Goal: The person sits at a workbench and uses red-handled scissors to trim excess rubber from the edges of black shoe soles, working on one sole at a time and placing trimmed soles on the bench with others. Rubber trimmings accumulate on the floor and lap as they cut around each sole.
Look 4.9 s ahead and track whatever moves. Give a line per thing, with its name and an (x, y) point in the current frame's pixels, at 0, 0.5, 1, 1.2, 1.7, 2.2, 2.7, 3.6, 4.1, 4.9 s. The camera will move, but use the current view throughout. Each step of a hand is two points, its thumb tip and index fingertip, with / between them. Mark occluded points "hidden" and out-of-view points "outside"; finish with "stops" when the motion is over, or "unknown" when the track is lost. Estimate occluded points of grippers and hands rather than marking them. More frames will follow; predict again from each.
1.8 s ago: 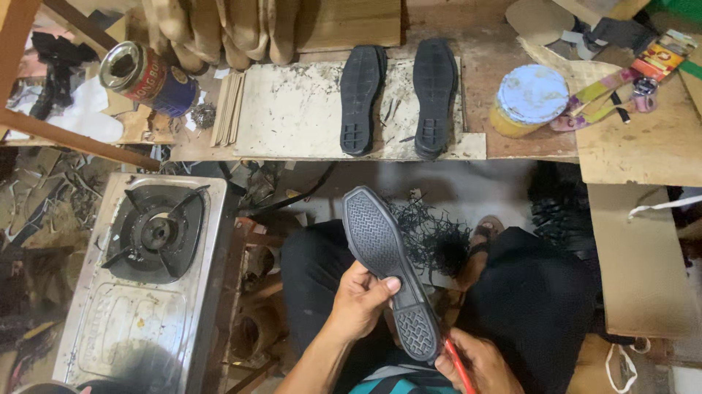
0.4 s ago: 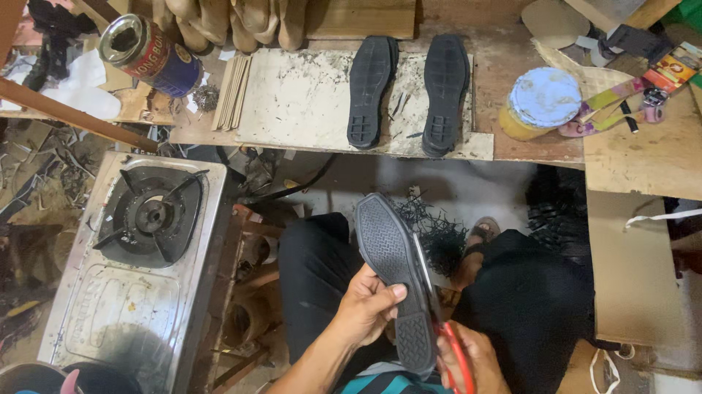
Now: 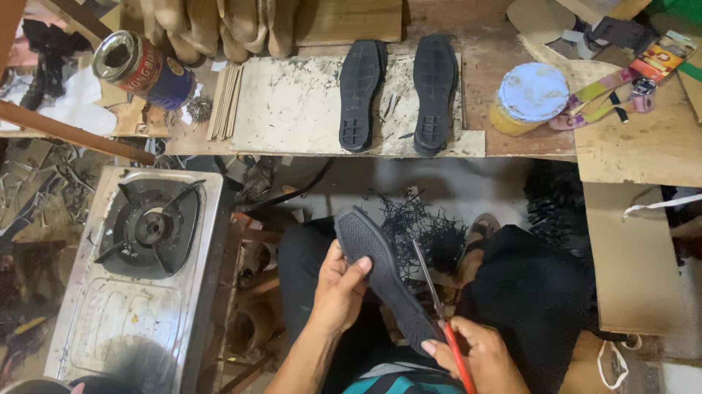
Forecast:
red-handled scissors: (442, 315) (421, 304) (424, 310) (423, 307) (428, 315) (422, 300) (438, 325) (442, 337) (453, 326) (444, 297)
black rubber shoe sole: (387, 282) (385, 281) (383, 283) (384, 285) (381, 288) (381, 301) (371, 306) (372, 315) (379, 325) (371, 252)
left hand: (368, 262)/(364, 238) (375, 279)/(373, 250) (372, 281)/(371, 255) (375, 287)/(375, 259) (367, 285)/(373, 260) (371, 291)/(380, 277) (361, 300)/(373, 291) (362, 314)/(376, 306) (370, 326)/(384, 316) (373, 273)/(369, 241)
right hand: (426, 344)/(437, 340) (405, 337)/(425, 296) (412, 340)/(429, 311) (409, 339)/(428, 312) (415, 347)/(432, 326) (408, 331)/(427, 298) (426, 368)/(437, 324) (440, 382)/(448, 338) (445, 362)/(463, 339) (425, 331)/(429, 312)

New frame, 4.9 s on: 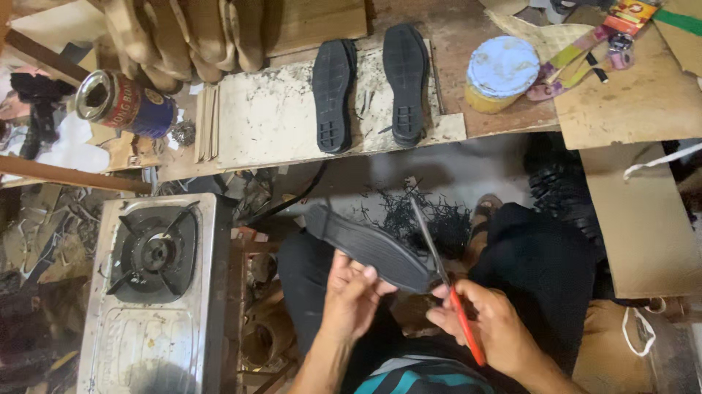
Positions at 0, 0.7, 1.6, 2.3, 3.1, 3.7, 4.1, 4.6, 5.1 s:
red-handled scissors: (449, 285) (440, 309) (442, 315) (441, 315) (449, 321) (435, 317) (431, 318) (430, 321) (425, 312)
black rubber shoe sole: (370, 250) (341, 248) (339, 250) (350, 258) (358, 267) (365, 277) (375, 287) (373, 289) (391, 302)
left hand: (373, 270)/(367, 239) (344, 267)/(333, 236) (341, 269)/(330, 239) (350, 280)/(343, 247) (355, 295)/(353, 253) (359, 277)/(353, 250) (369, 284)/(365, 258) (365, 287)/(364, 258) (389, 302)/(392, 273)
right hand: (434, 321)/(436, 301) (430, 340)/(439, 304) (434, 349)/(445, 314) (434, 349)/(451, 325) (448, 352)/(453, 334) (429, 351)/(443, 327) (423, 354)/(439, 326) (427, 358)/(437, 339) (420, 347)/(427, 321)

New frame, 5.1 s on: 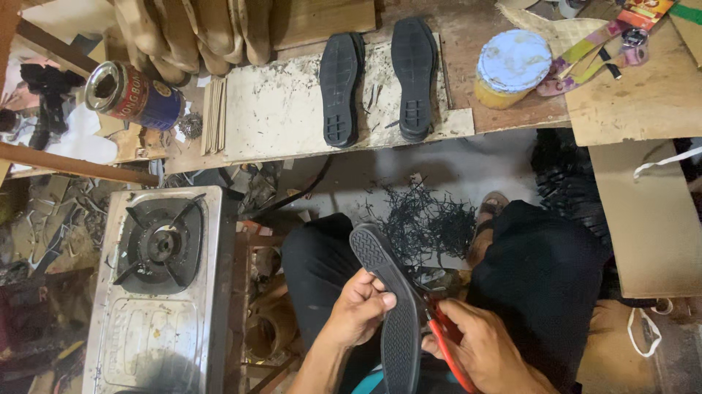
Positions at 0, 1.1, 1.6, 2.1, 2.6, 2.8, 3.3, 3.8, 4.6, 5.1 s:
red-handled scissors: (429, 309) (425, 305) (424, 295) (443, 309) (446, 311) (451, 319) (476, 332) (483, 313) (475, 280) (474, 276)
black rubber shoe sole: (395, 298) (392, 288) (394, 291) (380, 291) (396, 301) (391, 303) (385, 307) (386, 294) (411, 75) (414, 70)
left hand: (393, 298)/(397, 268) (377, 278)/(392, 262) (377, 278)/(393, 266) (373, 290)/(383, 282) (388, 301)/(398, 292) (384, 306)/(393, 294) (381, 317)/(391, 295) (378, 298)/(388, 273) (411, 140)/(406, 119) (422, 122)/(418, 103)
right hand: (424, 343)/(431, 317) (419, 332)/(427, 313) (410, 331)/(428, 286) (438, 355)/(452, 318) (443, 358)/(453, 297) (447, 364)/(456, 315) (486, 379)/(490, 345) (479, 354)/(490, 318) (474, 300)/(493, 277) (472, 295)/(492, 269)

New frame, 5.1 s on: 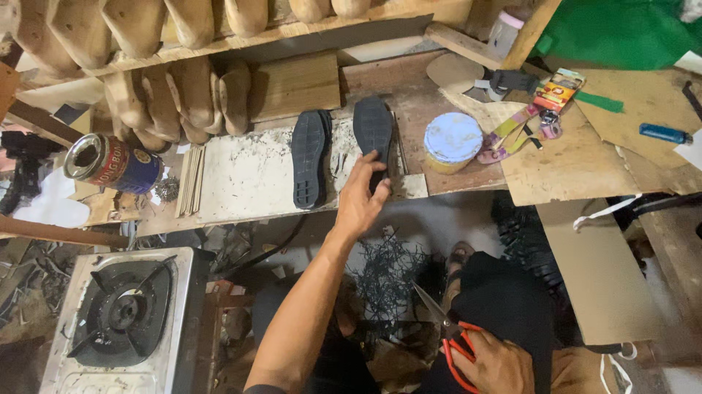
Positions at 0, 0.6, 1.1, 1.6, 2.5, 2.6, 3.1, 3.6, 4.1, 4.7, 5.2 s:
red-handled scissors: (448, 327) (451, 325) (452, 324) (450, 322) (405, 344) (398, 339) (404, 349) (405, 348) (429, 378) (435, 363) (426, 363)
black rubber shoe sole: (308, 159) (310, 149) (309, 154) (304, 230) (295, 301) (308, 303) (311, 305) (315, 310) (308, 309) (332, 314) (352, 326)
left hand: (387, 181)/(382, 165) (325, 184)/(308, 171) (341, 195)/(309, 177) (329, 278)/(340, 260) (315, 307)/(325, 292) (321, 312)/(332, 296) (326, 318)/(336, 303) (330, 322)/(339, 309) (331, 333)/(335, 312) (357, 342)/(361, 323) (331, 309)/(329, 284)
right hand: (447, 348)/(464, 319) (450, 348)/(464, 315) (449, 344)/(466, 317) (453, 348)/(469, 325) (397, 377)/(406, 326) (388, 381)/(399, 322) (397, 393)/(407, 342) (397, 393)/(406, 338) outside/(433, 370) outside/(439, 367) (419, 392)/(432, 364)

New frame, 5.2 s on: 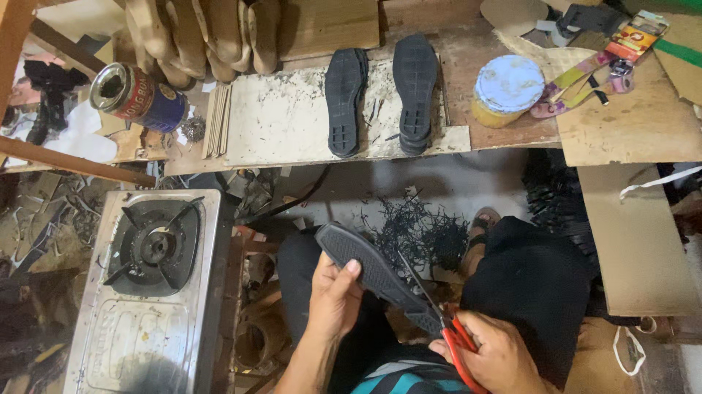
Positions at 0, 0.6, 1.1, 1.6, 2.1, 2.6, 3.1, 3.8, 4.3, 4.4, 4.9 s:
red-handled scissors: (444, 321) (428, 308) (434, 322) (439, 321) (436, 313) (437, 311) (444, 318) (458, 331) (446, 300) (443, 287) (451, 287)
black rubber shoe sole: (381, 278) (382, 282) (386, 288) (387, 293) (387, 295) (384, 295) (384, 296) (384, 309) (415, 327) (422, 313) (395, 272)
left hand: (355, 262)/(354, 237) (372, 280)/(370, 255) (372, 285)/(370, 259) (375, 288)/(378, 264) (379, 291)/(383, 270) (377, 291)/(385, 273) (378, 293)/(388, 277) (379, 309)/(391, 294) (413, 327)/(429, 301) (414, 319)/(420, 282) (388, 291)/(391, 259)
right hand: (435, 345)/(449, 322) (417, 343)/(433, 303) (425, 352)/(436, 306) (431, 353)/(441, 313) (429, 346)/(443, 324) (425, 344)/(438, 304) (433, 354)/(444, 308) (456, 369)/(459, 334) (437, 340)/(443, 331) (434, 322)/(439, 310) (432, 318)/(436, 306)

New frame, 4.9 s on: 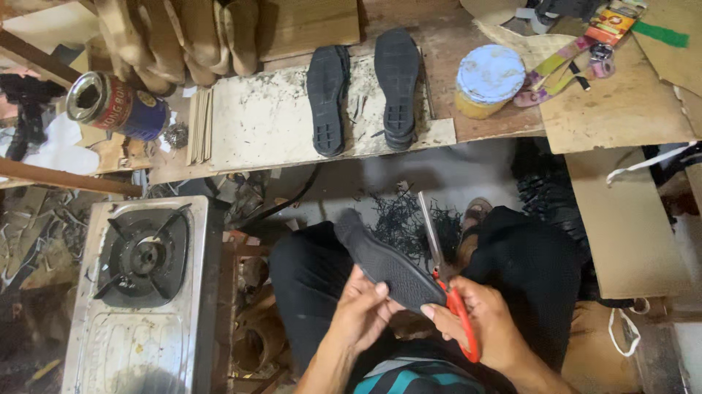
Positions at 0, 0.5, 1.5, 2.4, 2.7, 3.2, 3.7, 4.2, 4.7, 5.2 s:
red-handled scissors: (445, 280) (433, 298) (431, 311) (433, 314) (439, 322) (434, 322) (432, 335) (425, 326) (427, 324) (426, 316)
black rubber shoe sole: (389, 268) (330, 247) (344, 258) (360, 268) (355, 271) (367, 279) (366, 287) (375, 300) (382, 303) (392, 308)
left hand: (383, 288)/(384, 256) (340, 264)/(331, 236) (351, 279)/(347, 250) (366, 294)/(364, 264) (360, 302)/(354, 255) (360, 282)/(358, 251) (358, 283)/(356, 257) (370, 287)/(370, 268) (378, 291)/(378, 266) (386, 304)/(387, 269)
right hand: (429, 312)/(431, 300) (419, 331)/(436, 293) (427, 344)/(432, 304) (427, 350)/(436, 315) (434, 356)/(446, 329) (425, 355)/(434, 319) (431, 365)/(440, 350) (421, 357)/(416, 334) (425, 354)/(421, 334) (424, 336)/(425, 333)

